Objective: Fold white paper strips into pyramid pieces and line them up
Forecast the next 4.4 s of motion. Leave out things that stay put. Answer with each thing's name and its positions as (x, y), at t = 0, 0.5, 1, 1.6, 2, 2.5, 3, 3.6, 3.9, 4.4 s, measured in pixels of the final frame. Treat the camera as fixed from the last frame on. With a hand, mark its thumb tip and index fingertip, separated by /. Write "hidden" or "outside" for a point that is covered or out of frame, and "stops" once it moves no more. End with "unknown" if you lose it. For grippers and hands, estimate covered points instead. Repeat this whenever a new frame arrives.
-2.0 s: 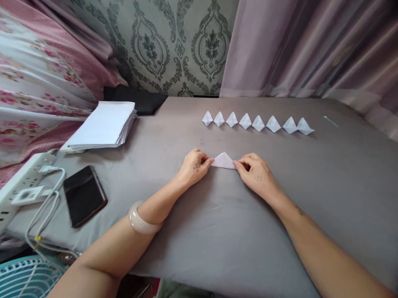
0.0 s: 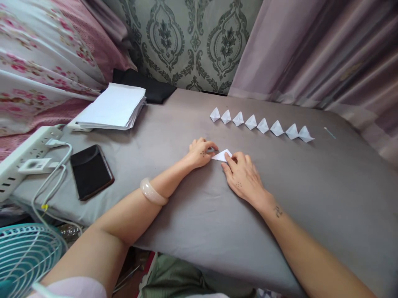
white folded paper piece: (223, 156) (224, 155) (228, 155) (237, 156) (238, 158) (238, 151) (240, 161) (236, 148) (233, 145) (239, 149)
left hand: (212, 152)/(217, 150) (217, 157)/(215, 156) (220, 155)/(218, 156) (228, 152)/(225, 150) (237, 159)/(233, 151) (233, 147)/(227, 147) (239, 157)/(234, 160) (233, 151)/(230, 153) (231, 151)/(229, 151) (234, 155)/(233, 155)
right hand: (224, 165)/(224, 155) (228, 154)/(227, 163) (230, 156)/(231, 145) (238, 154)/(238, 146) (239, 155)/(237, 153) (245, 148)/(240, 147) (248, 146)/(242, 149) (247, 150)/(241, 145) (242, 155)/(236, 143) (241, 151)/(237, 153)

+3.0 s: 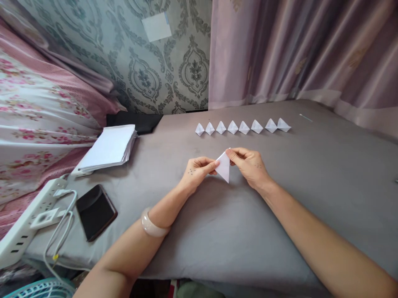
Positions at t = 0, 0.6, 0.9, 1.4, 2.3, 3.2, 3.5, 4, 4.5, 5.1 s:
white folded paper piece: (224, 166) (218, 155) (215, 153) (222, 156) (220, 163) (216, 162) (216, 162) (218, 160) (221, 168) (223, 169)
left hand: (220, 162)/(219, 167) (215, 159)/(215, 161) (214, 159)/(214, 159) (218, 162)/(219, 162) (218, 163)/(214, 165) (218, 161)/(217, 156) (212, 155)/(213, 156) (215, 158)/(214, 160) (220, 170)/(214, 173) (213, 171)/(216, 167)
right hand: (225, 151)/(224, 155) (227, 154)/(222, 151) (225, 160)/(218, 151) (223, 157)/(221, 159) (223, 158)/(224, 164) (218, 162)/(217, 161) (215, 162)/(215, 159) (222, 155)/(219, 161) (222, 161)/(224, 166) (224, 158)/(223, 163)

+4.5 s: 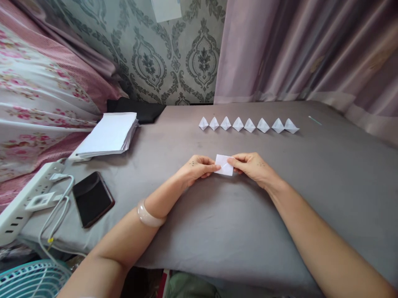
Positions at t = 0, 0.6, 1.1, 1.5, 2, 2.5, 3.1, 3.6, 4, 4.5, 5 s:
left hand: (223, 167)/(217, 170) (216, 168)/(218, 164) (220, 170)/(222, 170) (220, 167)/(221, 169) (220, 162)/(217, 165) (219, 162)/(216, 164) (218, 162)/(218, 162) (219, 163)/(229, 165) (215, 161)/(216, 157) (218, 163)/(217, 164) (218, 162)/(217, 165)
right hand: (226, 158)/(227, 164) (227, 156)/(226, 160) (234, 167)/(226, 169) (232, 172)/(229, 173) (234, 165)/(235, 172) (234, 165)/(237, 171) (233, 164)/(238, 171) (238, 161)/(231, 159) (224, 172)/(223, 166) (226, 168)/(224, 172) (227, 163)/(227, 159)

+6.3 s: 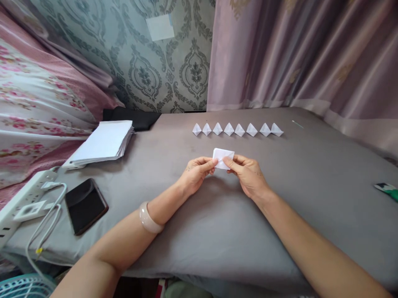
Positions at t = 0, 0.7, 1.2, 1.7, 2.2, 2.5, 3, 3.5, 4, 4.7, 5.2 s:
white folded paper piece: (223, 159) (218, 162) (217, 167) (216, 166) (216, 166) (217, 166) (216, 167) (221, 171) (219, 159) (228, 174) (216, 158)
left hand: (219, 161)/(217, 165) (215, 164)/(215, 161) (211, 168)/(213, 170) (210, 166)/(208, 168) (211, 165)/(207, 168) (211, 165)/(208, 167) (211, 166)/(211, 168) (221, 172)/(218, 166) (219, 164)/(215, 166) (228, 176)/(224, 179) (216, 160)/(213, 166)
right hand: (223, 159)/(221, 161) (225, 163)/(222, 163) (221, 172)/(218, 171) (223, 166)/(223, 171) (224, 167)/(225, 171) (223, 167)/(223, 165) (223, 168)/(219, 165) (221, 168)/(220, 158) (219, 166)/(218, 166) (225, 161)/(224, 165) (226, 163)/(220, 155)

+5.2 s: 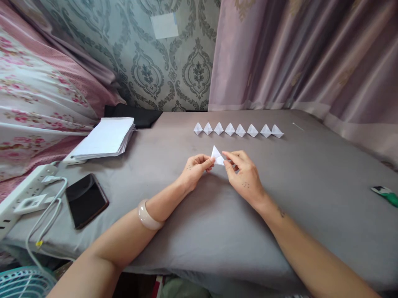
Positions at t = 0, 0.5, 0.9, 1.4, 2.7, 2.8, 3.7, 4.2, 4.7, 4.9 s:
white folded paper piece: (217, 156) (215, 156) (221, 157) (222, 159) (220, 158) (220, 160) (218, 164) (218, 168) (214, 167) (214, 166)
left hand: (217, 158)/(214, 164) (216, 158)/(215, 161) (219, 161)/(217, 161) (224, 166)/(224, 158) (220, 162)/(216, 154) (220, 162)/(217, 154) (217, 159)/(215, 161) (219, 165)/(218, 165) (215, 165)/(214, 163) (214, 165)/(213, 163)
right hand: (227, 161)/(221, 153) (224, 167)/(216, 156) (221, 161)/(221, 160) (224, 161)/(222, 166) (223, 161)/(224, 154) (223, 161)/(222, 158) (216, 162)/(219, 171) (213, 169)/(216, 172) (219, 165)/(218, 161) (217, 165)/(216, 163)

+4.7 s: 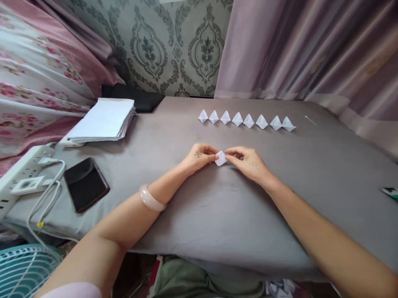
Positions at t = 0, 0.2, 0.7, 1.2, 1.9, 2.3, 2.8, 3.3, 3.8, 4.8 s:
left hand: (222, 156)/(220, 154) (220, 156)/(219, 154) (217, 155)/(219, 156) (218, 155)/(218, 158) (212, 163)/(213, 167) (205, 154)/(212, 154) (217, 156)/(215, 160) (218, 162)/(216, 162) (222, 162)/(220, 155) (221, 152)/(222, 153)
right hand: (226, 156)/(224, 152) (223, 156)/(222, 154) (222, 157)/(220, 155) (222, 157)/(220, 158) (226, 163)/(223, 166) (229, 166)/(216, 159) (226, 165)/(217, 161) (222, 161)/(220, 160) (223, 161)/(224, 155) (227, 153)/(221, 152)

